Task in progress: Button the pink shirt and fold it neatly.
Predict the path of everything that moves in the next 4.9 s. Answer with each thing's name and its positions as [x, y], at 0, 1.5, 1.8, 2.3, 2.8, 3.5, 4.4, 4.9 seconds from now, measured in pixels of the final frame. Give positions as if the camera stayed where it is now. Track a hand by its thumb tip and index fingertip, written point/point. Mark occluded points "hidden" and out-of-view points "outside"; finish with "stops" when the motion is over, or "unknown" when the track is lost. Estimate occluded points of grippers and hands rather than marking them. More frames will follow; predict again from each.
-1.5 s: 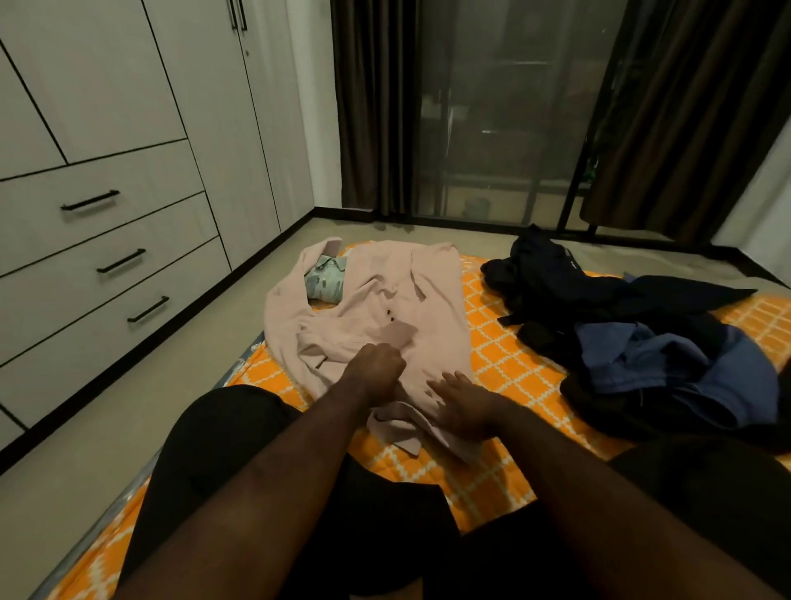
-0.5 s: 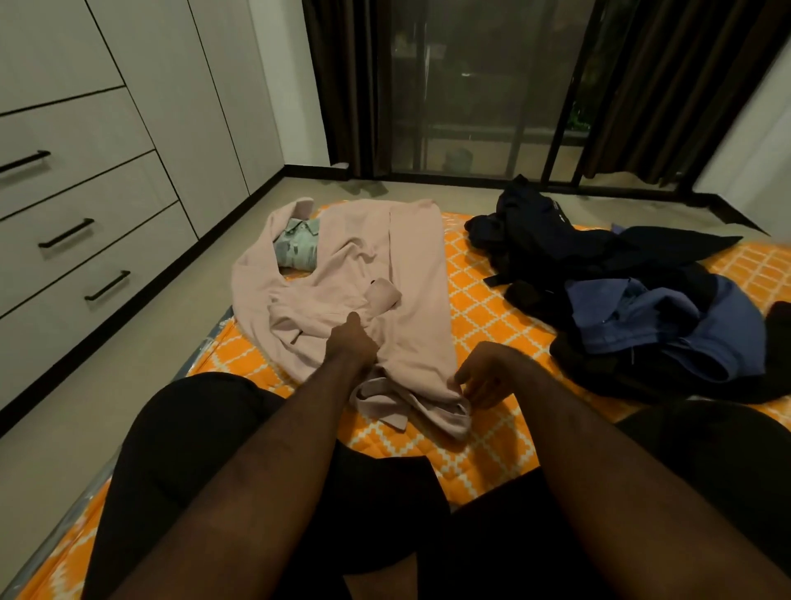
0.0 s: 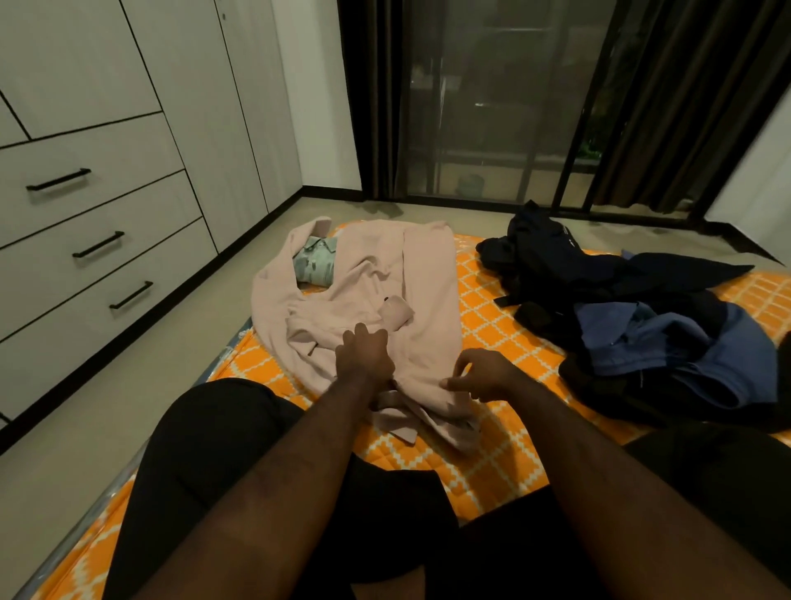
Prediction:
pink shirt: [377, 309] [409, 307] [416, 306] [413, 311] [391, 305] [381, 313] [376, 325] [394, 320]
left hand: [384, 355]/[380, 343] [424, 233]/[420, 236] [433, 234]/[439, 216] [428, 235]/[426, 214] [414, 263]/[409, 264] [359, 339]/[345, 319] [397, 267]/[402, 288] [416, 262]/[414, 259]
right hand: [440, 385]/[459, 383] [450, 237]/[449, 232] [458, 227]/[454, 224] [438, 231]/[446, 220] [437, 246]/[440, 233] [415, 324]/[419, 308] [429, 289]/[407, 308] [506, 206]/[488, 206]

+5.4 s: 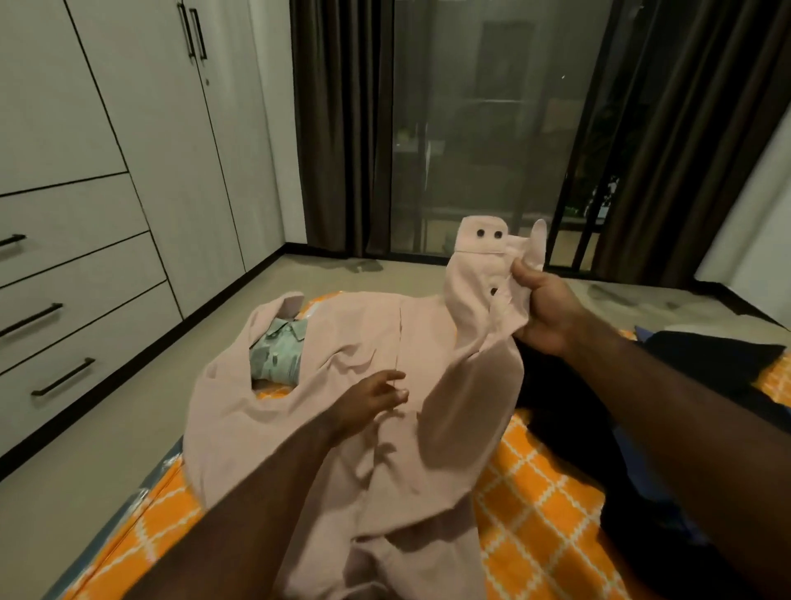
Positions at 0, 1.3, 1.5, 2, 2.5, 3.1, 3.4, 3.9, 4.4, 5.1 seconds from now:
pink shirt: [383, 427] [349, 394] [359, 392] [352, 455] [378, 443] [368, 459] [370, 466] [378, 467] [355, 437] [336, 443]
left hand: [402, 395]/[404, 383] [387, 419]/[379, 438] [392, 418]/[376, 427] [384, 421]/[360, 439] [369, 423]/[356, 428] [397, 437]/[373, 407] [373, 422]/[376, 403] [386, 420]/[366, 423] [425, 429]/[412, 396] [276, 461]/[245, 442]
right hand: [512, 262]/[490, 262] [431, 330]/[435, 341] [441, 354]/[449, 359] [429, 470]/[439, 436] [503, 496]/[487, 494] [441, 558]/[456, 524] [424, 574]/[429, 552] [425, 471]/[442, 472] [423, 491]/[425, 446] [318, 582]/[328, 514]

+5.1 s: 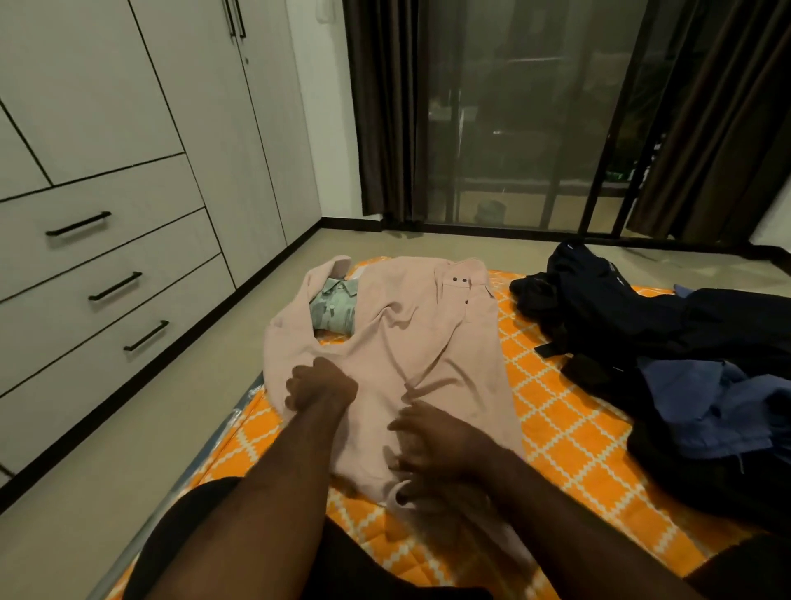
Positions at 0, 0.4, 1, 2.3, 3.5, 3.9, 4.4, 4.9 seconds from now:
pink shirt: [395, 371] [396, 381] [399, 387] [404, 368] [388, 367] [381, 373] [380, 376] [376, 379]
left hand: [346, 386]/[319, 372] [334, 445]/[305, 426] [321, 431]/[296, 431] [333, 343]/[346, 332] [349, 332]/[334, 332] [336, 330]/[322, 327] [355, 350]/[336, 349] [286, 353]/[272, 361]
right hand: [390, 465]/[393, 424] [382, 508]/[371, 492] [386, 505]/[382, 504] [364, 409]/[357, 404] [350, 325]/[359, 316] [345, 336]/[356, 331] [333, 329]/[348, 328] [331, 337]/[321, 334]

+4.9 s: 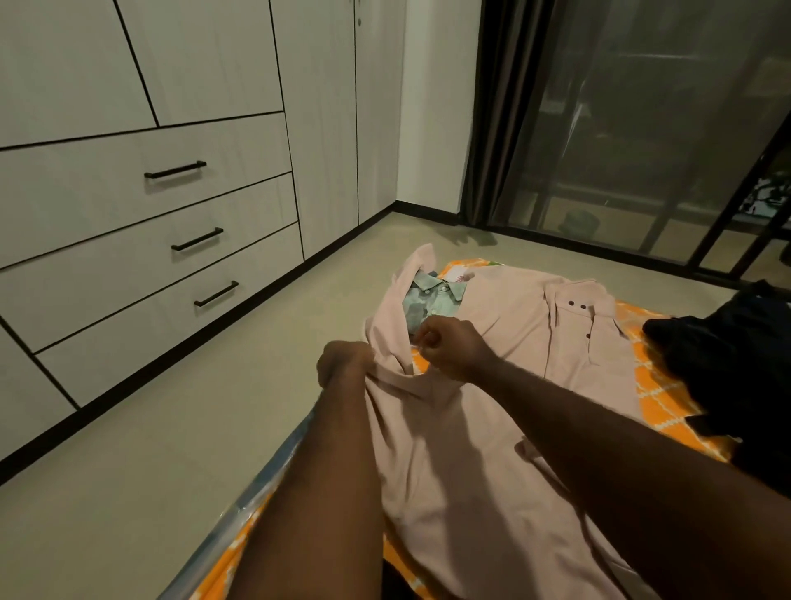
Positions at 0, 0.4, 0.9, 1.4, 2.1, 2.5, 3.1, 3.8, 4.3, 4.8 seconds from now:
pink shirt: [476, 414] [467, 417] [462, 423] [476, 408] [473, 415] [478, 421] [519, 426] [522, 442] [520, 438] [519, 433]
left hand: [371, 357]/[352, 362] [358, 354]/[362, 353] [350, 325]/[356, 320] [336, 294]/[341, 309] [306, 327]/[306, 326] [318, 351]/[298, 353] [339, 379]/[328, 385] [408, 408]/[375, 396] unknown
right hand: [430, 351]/[420, 345] [396, 348]/[397, 348] [367, 325]/[357, 325] [390, 293]/[382, 290] [384, 333]/[384, 313] [415, 323]/[412, 316] [423, 458]/[423, 424] [539, 468]/[543, 422] unknown

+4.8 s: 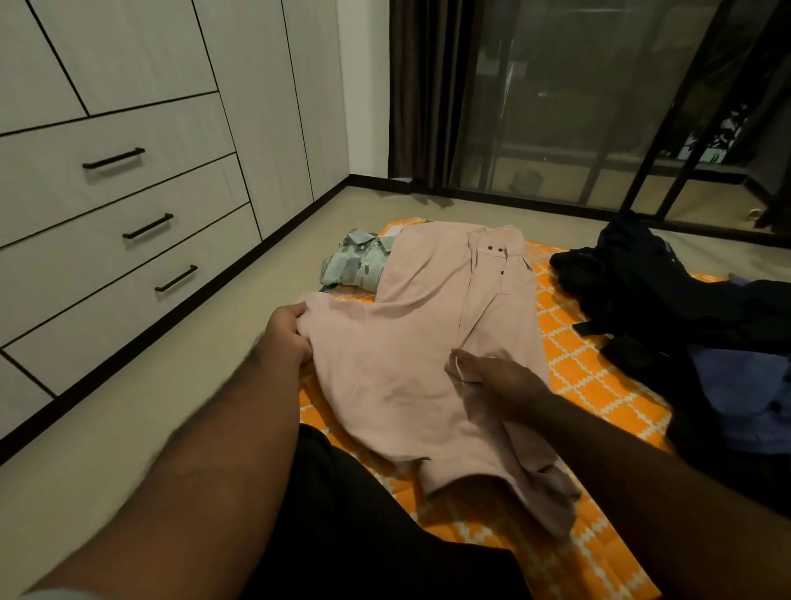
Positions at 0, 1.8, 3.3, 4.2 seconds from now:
pink shirt: [433, 346] [489, 355] [472, 331] [487, 333]
left hand: [316, 312]/[319, 315] [470, 402]/[453, 394] [452, 257]/[452, 257] [473, 274]/[470, 273]
right hand: [459, 376]/[457, 356] [515, 411]/[504, 400] [453, 269]/[460, 266] [504, 272]/[510, 275]

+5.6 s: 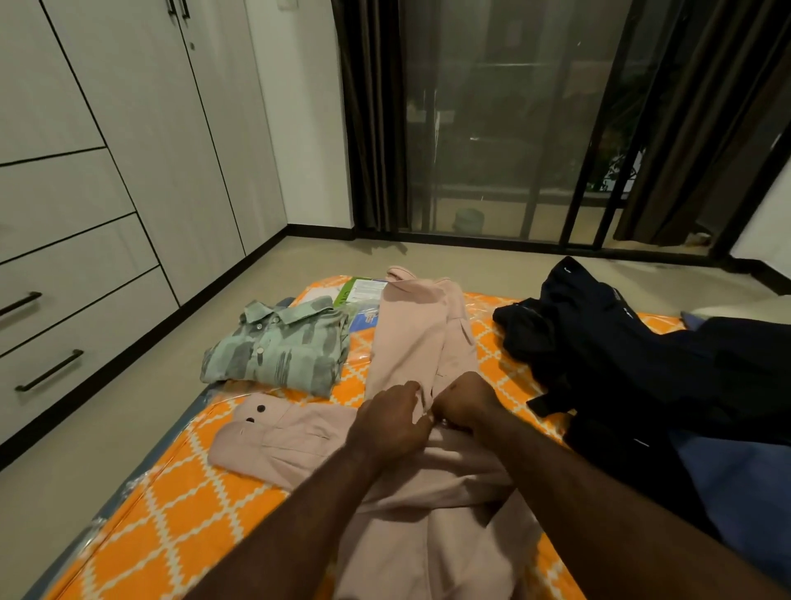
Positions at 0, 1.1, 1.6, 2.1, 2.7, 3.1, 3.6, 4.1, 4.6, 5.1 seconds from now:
pink shirt: [426, 433] [428, 461] [409, 480] [419, 486] [437, 512] [434, 462] [439, 391] [432, 416] [430, 488] [428, 503]
left hand: [432, 411]/[421, 388] [407, 419]/[390, 395] [334, 485]/[328, 523] [319, 425]/[321, 427] [384, 264]/[420, 244] [431, 279]/[443, 281] [430, 434]/[439, 398] [427, 442]/[432, 416] [405, 465]/[379, 477] [404, 570]/outside
right hand: [431, 418]/[442, 415] [461, 420]/[478, 431] [449, 518]/[447, 446] [431, 467]/[450, 451] [441, 314]/[431, 311] [470, 170]/[455, 157] [457, 219]/[444, 205] [445, 353]/[457, 354] [458, 454]/[490, 423] [446, 586]/[456, 516]

